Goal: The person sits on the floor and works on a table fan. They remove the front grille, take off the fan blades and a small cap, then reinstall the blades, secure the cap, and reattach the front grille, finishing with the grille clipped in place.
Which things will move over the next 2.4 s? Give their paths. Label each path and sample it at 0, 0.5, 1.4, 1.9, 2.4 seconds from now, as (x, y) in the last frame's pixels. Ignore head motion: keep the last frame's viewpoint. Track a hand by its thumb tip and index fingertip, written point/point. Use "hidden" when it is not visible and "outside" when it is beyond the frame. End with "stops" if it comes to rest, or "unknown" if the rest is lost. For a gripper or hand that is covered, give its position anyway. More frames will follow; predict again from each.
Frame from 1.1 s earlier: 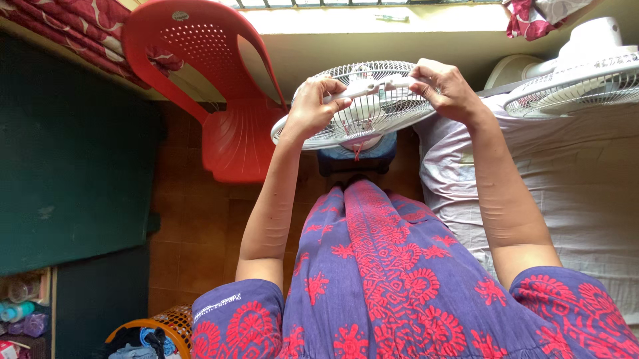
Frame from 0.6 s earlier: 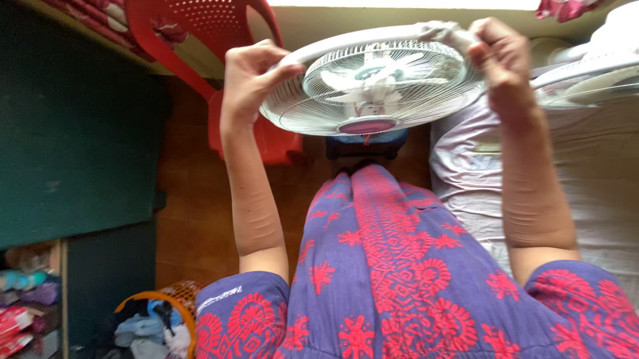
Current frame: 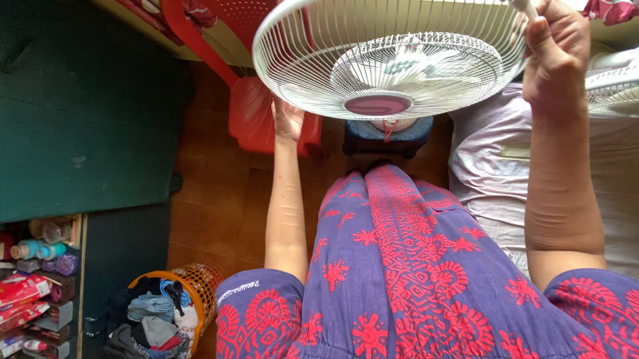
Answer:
white wire front fan grille with pink hub: (384, 68) (369, 65) (329, 30) (339, 33) (343, 27)
left hand: (273, 89)/(289, 74) (272, 88)/(284, 80) (242, 69)/(259, 45) (236, 76)/(252, 49) (234, 77)/(243, 52)
right hand: (538, 18)/(523, 30) (517, 14)/(509, 39) (442, 84)/(470, 40) (443, 80)/(471, 43) (461, 75)/(454, 67)

